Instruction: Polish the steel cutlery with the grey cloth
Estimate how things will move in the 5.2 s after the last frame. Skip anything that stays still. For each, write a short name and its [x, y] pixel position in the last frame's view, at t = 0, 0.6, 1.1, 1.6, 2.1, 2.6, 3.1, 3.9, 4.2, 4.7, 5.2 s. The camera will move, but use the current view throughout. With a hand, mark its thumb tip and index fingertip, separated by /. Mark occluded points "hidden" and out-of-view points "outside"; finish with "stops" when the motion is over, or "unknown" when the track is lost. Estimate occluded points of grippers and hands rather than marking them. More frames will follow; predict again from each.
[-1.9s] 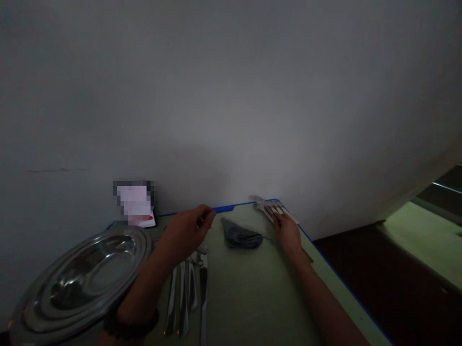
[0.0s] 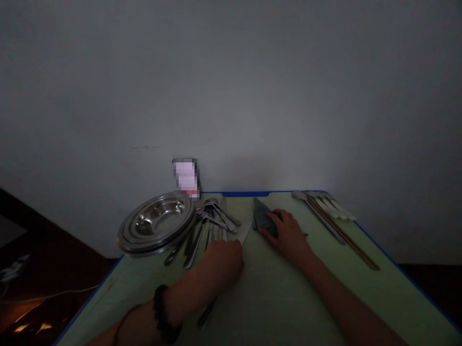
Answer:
grey cloth: [263, 218] [264, 214] [266, 215] [270, 212] [270, 219] [278, 205] [265, 218] [270, 224] [274, 227] [260, 219] [263, 222]
round steel soup spoon: [223, 212] [223, 212] [229, 205] [233, 209] [240, 214] [244, 215] [251, 234] [254, 237] [254, 231] [249, 231] [251, 235]
steel table knife: [230, 264] [221, 273] stops
left hand: [236, 257]/[235, 254] [243, 228]/[237, 218] [244, 214]/[238, 208] unknown
right hand: [261, 228]/[265, 214] [264, 224]/[269, 212] [266, 223]/[270, 211] [272, 219]/[275, 210] [283, 213]/[278, 210] [294, 206]/[291, 198] [287, 208]/[272, 210] [277, 212]/[272, 223] [287, 209]/[269, 213] [271, 219]/[268, 211] [268, 217]/[265, 217]

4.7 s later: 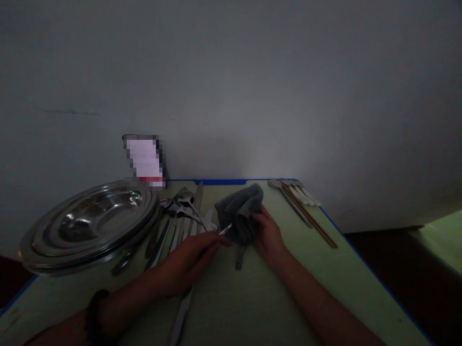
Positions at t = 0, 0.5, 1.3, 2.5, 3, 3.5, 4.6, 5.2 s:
grey cloth: [239, 213] [242, 217] [242, 223] [242, 225] [245, 229] [241, 225] [249, 232] [240, 232]
left hand: [217, 248]/[231, 247] [218, 253]/[232, 253] [217, 249]/[229, 253] [211, 242]/[221, 242] [213, 244]/[225, 247] [211, 239]/[222, 240] [214, 246]/[226, 236] [211, 242]/[221, 234]
right hand: [250, 212]/[247, 203] [247, 210]/[243, 210] [243, 221]/[243, 212] [242, 217]/[241, 214] [251, 207]/[251, 223] [239, 222]/[241, 215] [243, 215]/[243, 219] [240, 217]/[236, 215]

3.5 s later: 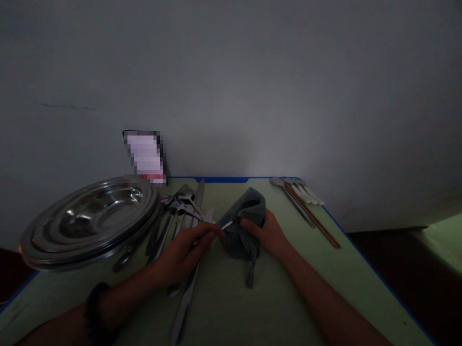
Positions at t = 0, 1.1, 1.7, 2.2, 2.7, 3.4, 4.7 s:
grey cloth: [243, 223] [250, 230] [242, 230] [241, 229] [254, 220] [247, 235] [251, 246]
round steel soup spoon: [228, 225] [229, 234] [228, 228] [227, 225] [234, 222] [255, 212] [234, 236]
left hand: [212, 236]/[223, 238] [215, 243]/[227, 234] [212, 240]/[222, 232] [212, 232]/[218, 224] [217, 236]/[225, 228] [224, 253]/[219, 266] [217, 233]/[231, 230]
right hand: [241, 220]/[243, 213] [245, 212]/[244, 216] [241, 214]/[237, 213] [258, 200]/[240, 205] [263, 198]/[252, 201] [254, 204]/[238, 220] [239, 249]/[237, 248]

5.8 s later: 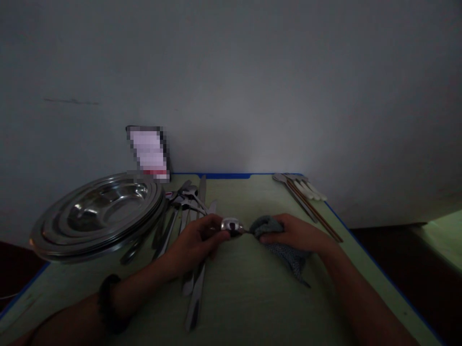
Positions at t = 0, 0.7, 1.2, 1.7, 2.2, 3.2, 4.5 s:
grey cloth: [280, 245] [257, 255] [254, 258] [268, 243] [247, 261] [257, 254] [257, 254]
round steel soup spoon: [248, 231] [242, 231] [240, 230] [241, 223] [237, 231] stops
left hand: [230, 235]/[228, 232] [229, 237]/[224, 229] [229, 239]/[229, 225] [222, 226]/[225, 211] [226, 241]/[227, 226] [223, 230]/[220, 221] [223, 230]/[222, 222]
right hand: [260, 242]/[256, 238] [243, 235]/[248, 245] [235, 247]/[241, 243] [252, 229]/[259, 234] [232, 241]/[239, 248] [240, 238]/[249, 243] [239, 241]/[245, 244]

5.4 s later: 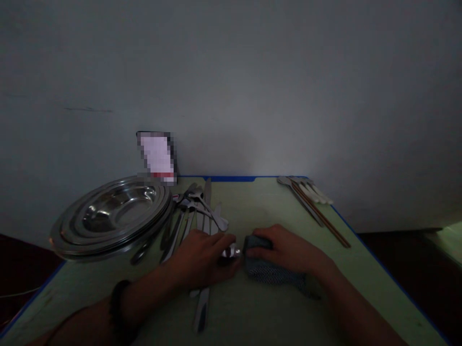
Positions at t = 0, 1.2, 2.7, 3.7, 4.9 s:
grey cloth: [267, 265] [253, 254] [267, 224] [249, 233] [256, 224]
round steel soup spoon: [242, 252] [233, 240] [217, 222] [234, 241] [239, 235]
left hand: [235, 260]/[234, 244] [226, 230]/[227, 249] [220, 216]/[221, 236] [236, 248]/[231, 264] [233, 244]/[226, 264]
right hand: [247, 255]/[254, 254] [241, 249]/[246, 250] [271, 203]/[262, 209] [249, 221]/[244, 216] [260, 208]/[257, 207]

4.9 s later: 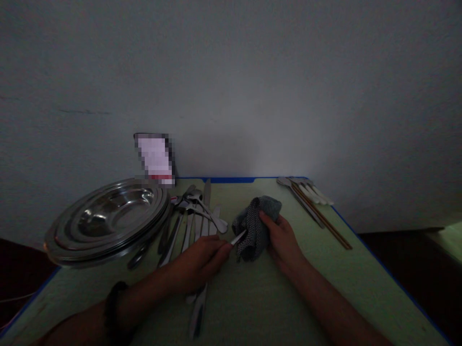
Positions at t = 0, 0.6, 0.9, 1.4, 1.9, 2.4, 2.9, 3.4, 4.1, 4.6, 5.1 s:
grey cloth: [256, 227] [258, 229] [258, 229] [257, 227] [257, 226] [256, 226] [256, 227] [245, 211] [242, 209] stops
round steel soup spoon: [238, 238] [238, 238] [238, 238] [237, 237] [237, 238] [237, 238] [237, 237] [228, 221] [224, 216] stops
left hand: [232, 247]/[225, 268] [230, 246]/[220, 269] [230, 247]/[219, 269] [230, 246]/[218, 268] [230, 248]/[218, 269] [229, 247]/[216, 268] [229, 247]/[217, 268] [222, 225]/[211, 252] [220, 222]/[209, 246] [219, 224]/[215, 245] [219, 221]/[218, 240]
right hand: [260, 210]/[256, 209] [258, 211]/[255, 209] [258, 211]/[254, 208] [262, 208]/[256, 208] [261, 208]/[255, 208] [260, 209]/[255, 210] [259, 212]/[257, 208] [246, 195]/[242, 194] [244, 194]/[238, 196] stops

